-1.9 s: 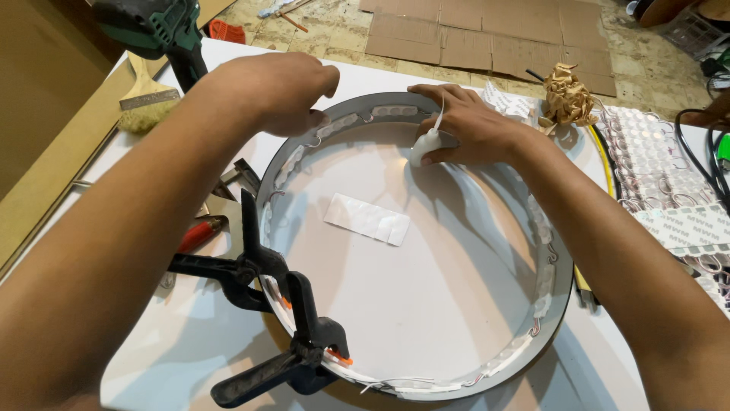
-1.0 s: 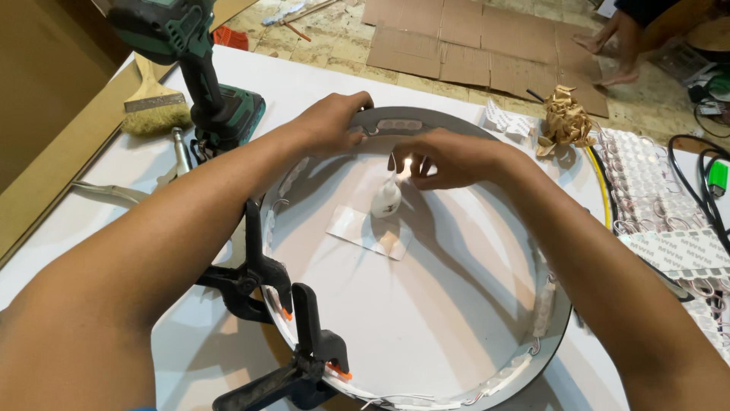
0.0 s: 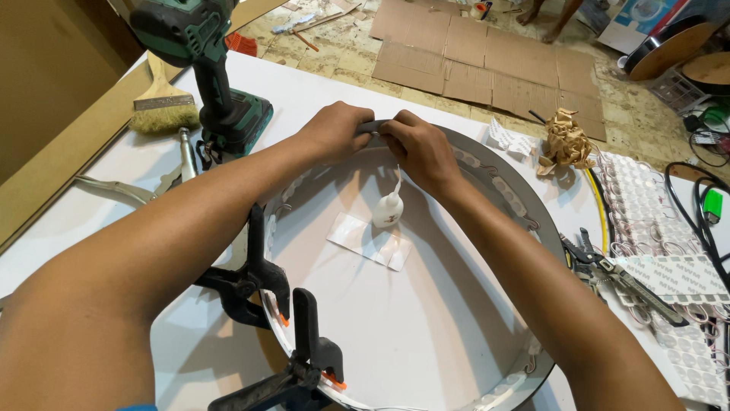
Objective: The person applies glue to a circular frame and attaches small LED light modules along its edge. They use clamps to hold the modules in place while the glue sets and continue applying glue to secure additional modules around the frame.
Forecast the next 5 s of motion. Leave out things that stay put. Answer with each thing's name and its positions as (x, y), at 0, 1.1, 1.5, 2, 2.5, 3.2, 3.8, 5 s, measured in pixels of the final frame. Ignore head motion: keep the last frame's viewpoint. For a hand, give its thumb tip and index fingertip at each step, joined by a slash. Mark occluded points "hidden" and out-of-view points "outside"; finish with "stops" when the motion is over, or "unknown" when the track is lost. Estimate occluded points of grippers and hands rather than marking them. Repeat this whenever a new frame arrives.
gray circular frame with LED modules: (413, 274) (412, 294) (415, 291) stops
left hand: (365, 136)/(371, 128) (353, 157)/(351, 146) (357, 153)/(356, 143) (359, 151)/(356, 147) (361, 149)/(353, 152) stops
right hand: (389, 137)/(382, 132) (372, 155)/(366, 150) (371, 153)/(366, 149) (370, 150)/(367, 146) (370, 154)/(366, 151) (376, 160)/(374, 159) (378, 162)/(373, 158) (362, 141)/(361, 132)

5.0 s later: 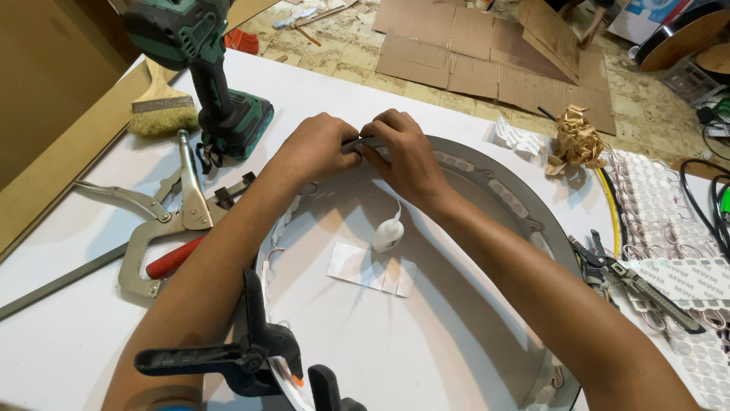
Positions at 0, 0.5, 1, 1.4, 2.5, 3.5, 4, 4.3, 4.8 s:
small white glue bottle: (388, 234) (388, 234) (388, 234) (388, 234) (388, 234) (385, 229) (433, 155) (444, 145) (447, 145)
right hand: (364, 144)/(362, 134) (366, 143)/(363, 136) (367, 148)/(366, 137) (370, 150)/(369, 139) (386, 153)/(375, 153) (395, 247)/(378, 227) (438, 166)/(427, 157) (444, 156)/(442, 143) (444, 159)/(447, 143)

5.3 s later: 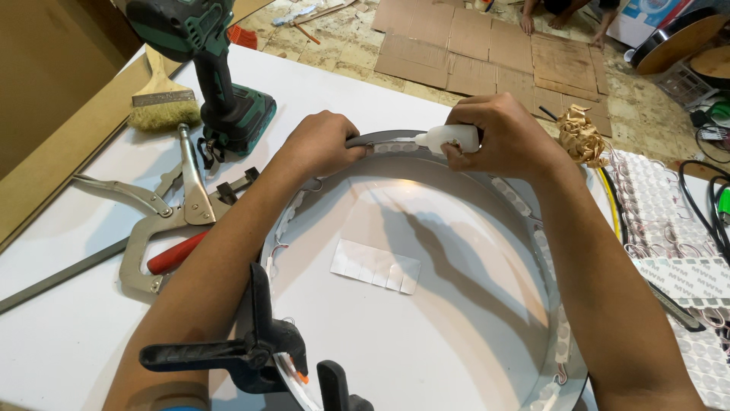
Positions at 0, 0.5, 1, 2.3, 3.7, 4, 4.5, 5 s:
small white glue bottle: (451, 139) (456, 137) (459, 151) (385, 204) stops
left hand: (364, 147)/(356, 147) (365, 148)/(356, 145) (363, 147)/(356, 147) (360, 149)/(357, 145) (363, 151)/(354, 154) (363, 151)/(354, 154) (361, 154)/(357, 147) (363, 163)/(348, 155)
right hand: (447, 151)/(452, 138) (453, 149)/(458, 137) (462, 160)/(454, 148) (380, 148)/(374, 129) (378, 148)/(379, 132) (378, 148)/(379, 132) (378, 147)/(379, 132) (409, 141)/(397, 136)

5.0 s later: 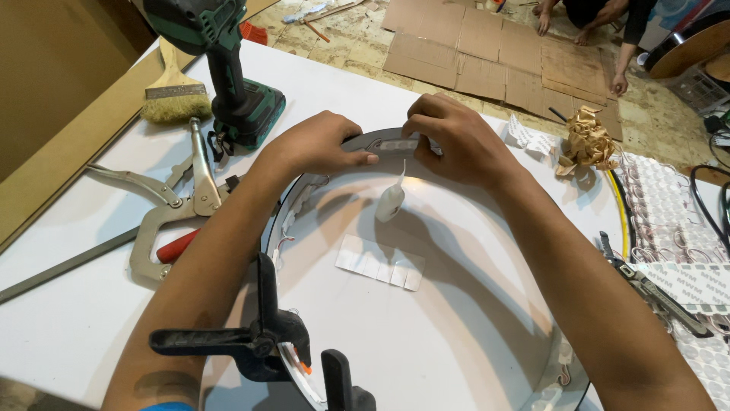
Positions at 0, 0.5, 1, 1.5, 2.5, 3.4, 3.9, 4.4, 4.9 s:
gray circular frame with LED modules: (427, 289) (433, 293) (451, 310) stops
left hand: (370, 160)/(355, 152) (327, 192)/(326, 158) (353, 190)/(351, 170) (354, 179)/(348, 180) (355, 175)/(347, 181) (355, 175)/(351, 177) (363, 174)/(353, 179) stops
right hand: (417, 139)/(405, 134) (421, 134)/(408, 131) (462, 153)/(459, 150) (387, 168)/(385, 163) (371, 166)/(374, 162) (377, 170)/(372, 172) (387, 169)/(374, 168) (469, 192)/(440, 177) (425, 179)/(378, 163)

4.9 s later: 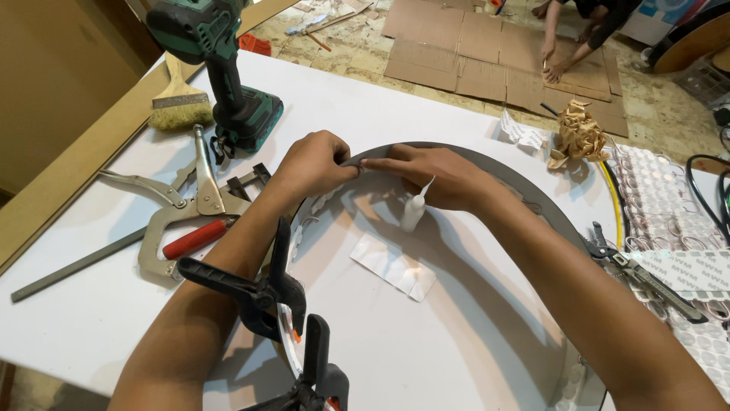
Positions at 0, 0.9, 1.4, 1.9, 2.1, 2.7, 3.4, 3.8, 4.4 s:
small white glue bottle: (413, 211) (412, 211) (438, 162) (440, 153) (441, 153) (440, 159) (445, 157) (448, 161) (428, 194)
right hand: (413, 173)/(368, 159) (426, 218)/(402, 196) (445, 164)/(438, 151) (442, 162)/(445, 140) (442, 165)/(447, 143) (439, 169)/(446, 149) (444, 167)/(451, 148) (451, 170)/(442, 136) (433, 209)/(418, 183)

